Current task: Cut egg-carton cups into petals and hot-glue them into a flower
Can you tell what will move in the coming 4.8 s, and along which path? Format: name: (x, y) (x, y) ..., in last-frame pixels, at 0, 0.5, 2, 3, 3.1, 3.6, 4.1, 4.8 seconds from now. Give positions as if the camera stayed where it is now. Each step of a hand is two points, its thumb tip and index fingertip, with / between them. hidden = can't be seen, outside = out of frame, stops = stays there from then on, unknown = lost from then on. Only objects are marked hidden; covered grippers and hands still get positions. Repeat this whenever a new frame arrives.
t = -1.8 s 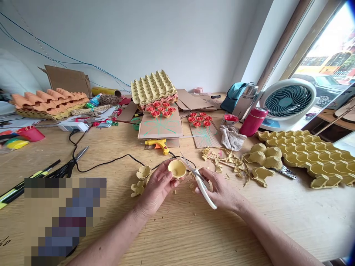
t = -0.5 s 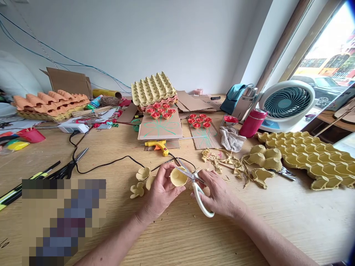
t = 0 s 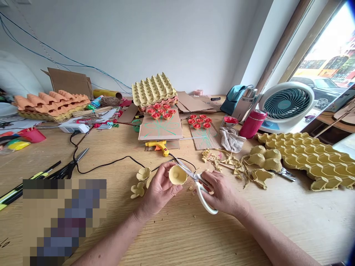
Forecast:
left hand: (183, 185)/(177, 167) (184, 186)/(181, 169) (180, 183)/(180, 171) (175, 178)/(178, 172) (172, 176)/(177, 170) (175, 177)/(181, 174) (170, 172)/(178, 172) (182, 187)/(182, 174)
right hand: (196, 189)/(207, 191) (197, 189)/(201, 186) (198, 190)/(204, 190) (198, 190)/(205, 191) (198, 190)/(207, 192) (197, 191)/(203, 190) (197, 193)/(205, 195) (198, 190)/(203, 190)

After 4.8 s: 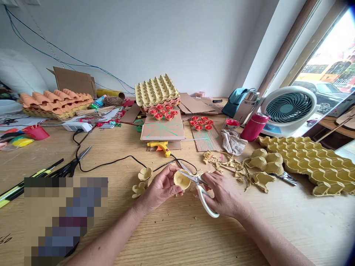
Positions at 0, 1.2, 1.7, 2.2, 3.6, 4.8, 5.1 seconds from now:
left hand: (183, 188)/(183, 175) (174, 177)/(180, 171) (179, 184)/(183, 174) (174, 178)/(182, 172) (177, 184)/(184, 175) (177, 185)/(182, 175) (175, 181)/(181, 171)

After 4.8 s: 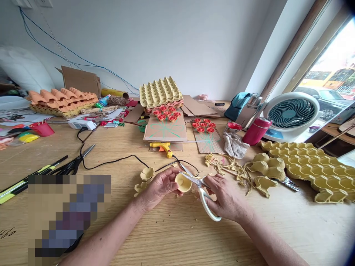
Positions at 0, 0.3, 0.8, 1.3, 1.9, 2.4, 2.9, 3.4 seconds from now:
white-handled scissors: (204, 191) (204, 190) (204, 191) (203, 191) (205, 194) (204, 193) (205, 193) (218, 178)
yellow egg-carton cup: (184, 182) (183, 181) (184, 183) (183, 186) (180, 186) (184, 190) (181, 190) (185, 183)
left hand: (180, 185)/(185, 176) (178, 181)/(184, 172) (179, 182)/(185, 176) (179, 180)/(186, 177) (176, 176)/(179, 187) (180, 184)/(189, 184) (179, 180)/(186, 191) (180, 184)/(188, 174)
right hand: (200, 195)/(208, 196) (202, 193)/(210, 196) (201, 195)/(208, 195) (203, 195)/(207, 194) (201, 197)/(211, 199) (202, 197)/(207, 195) (202, 193)/(210, 197) (216, 167)/(210, 183)

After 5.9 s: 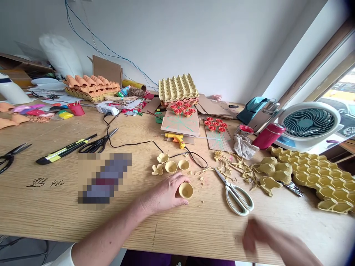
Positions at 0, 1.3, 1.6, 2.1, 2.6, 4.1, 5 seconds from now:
white-handled scissors: (234, 194) (194, 201) (225, 193) (228, 187) (223, 170) stops
yellow egg-carton cup: (186, 191) (180, 158) (179, 160) (192, 183) (195, 183) (190, 182) (190, 182)
yellow egg-carton cup: (184, 165) (184, 165) (184, 165) (184, 165) (184, 165) (198, 167) (197, 169)
yellow egg-carton cup: (171, 167) (171, 167) (171, 167) (171, 167) (171, 167) (171, 167) (181, 165)
left hand: (186, 203)/(190, 186) (183, 163)/(182, 153) (182, 165)/(181, 155) (191, 186)/(197, 176) (195, 190)/(201, 177) (169, 173)/(170, 173) (174, 171)/(185, 162)

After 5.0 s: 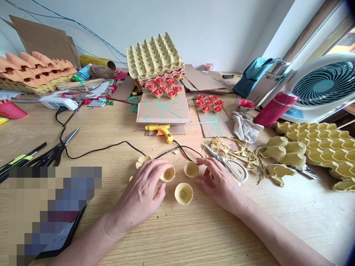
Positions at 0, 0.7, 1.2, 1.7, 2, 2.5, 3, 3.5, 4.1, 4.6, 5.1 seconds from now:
yellow egg-carton cup: (184, 194) (184, 194) (185, 193) (190, 187) (188, 187) (185, 185) (184, 186) (181, 187) (184, 192) (184, 190) (183, 189)
yellow egg-carton cup: (191, 169) (194, 170) (195, 173) (195, 177) (194, 180) (194, 186) (193, 188) (198, 178) (185, 188) (186, 186) (184, 184)
left hand: (160, 181)/(173, 168) (167, 189)/(176, 173) (184, 200)/(191, 183) (191, 196)/(195, 179) (189, 196)/(195, 178) (192, 195)/(193, 176) (191, 198)/(189, 178) (191, 197)/(187, 177) (196, 204)/(188, 179) (194, 200)/(188, 177) (192, 198)/(187, 174)
right hand: (199, 177)/(195, 162) (196, 178)/(193, 165) (195, 181)/(194, 166) (193, 196)/(187, 180) (190, 200)/(186, 185) (190, 203)/(188, 184) (191, 202)/(187, 188) (206, 188)/(198, 171) (193, 199)/(187, 195) (191, 199)/(192, 194) (196, 194)/(191, 192)

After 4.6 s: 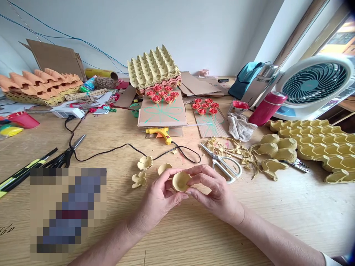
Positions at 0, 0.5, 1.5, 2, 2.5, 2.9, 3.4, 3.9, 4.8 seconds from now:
yellow egg-carton cup: (181, 185) (180, 183) (178, 184) (182, 185) (183, 185) (182, 185) (190, 174) (187, 180) hidden
yellow egg-carton cup: (182, 180) (180, 179) (182, 181) (183, 179) (185, 180) (184, 180) (190, 170) (187, 177) hidden
yellow egg-carton cup: (164, 169) (164, 169) (164, 169) (164, 169) (164, 169) (164, 169) (166, 172) (166, 172) (183, 182)
left hand: (190, 193)/(185, 174) (187, 190)/(184, 171) (182, 191)/(184, 168) (177, 183)/(185, 173) (181, 184)/(187, 176) (180, 183)/(187, 175) (171, 179)/(172, 163) (170, 177)/(170, 162) (192, 191)/(188, 176)
right hand: (187, 191)/(187, 187) (191, 186)/(187, 185) (190, 191)/(186, 192) (190, 192)/(185, 182) (188, 192)/(186, 183) (189, 190)/(186, 190) (197, 181)/(190, 181) (192, 186)/(186, 173) (182, 193)/(180, 176)

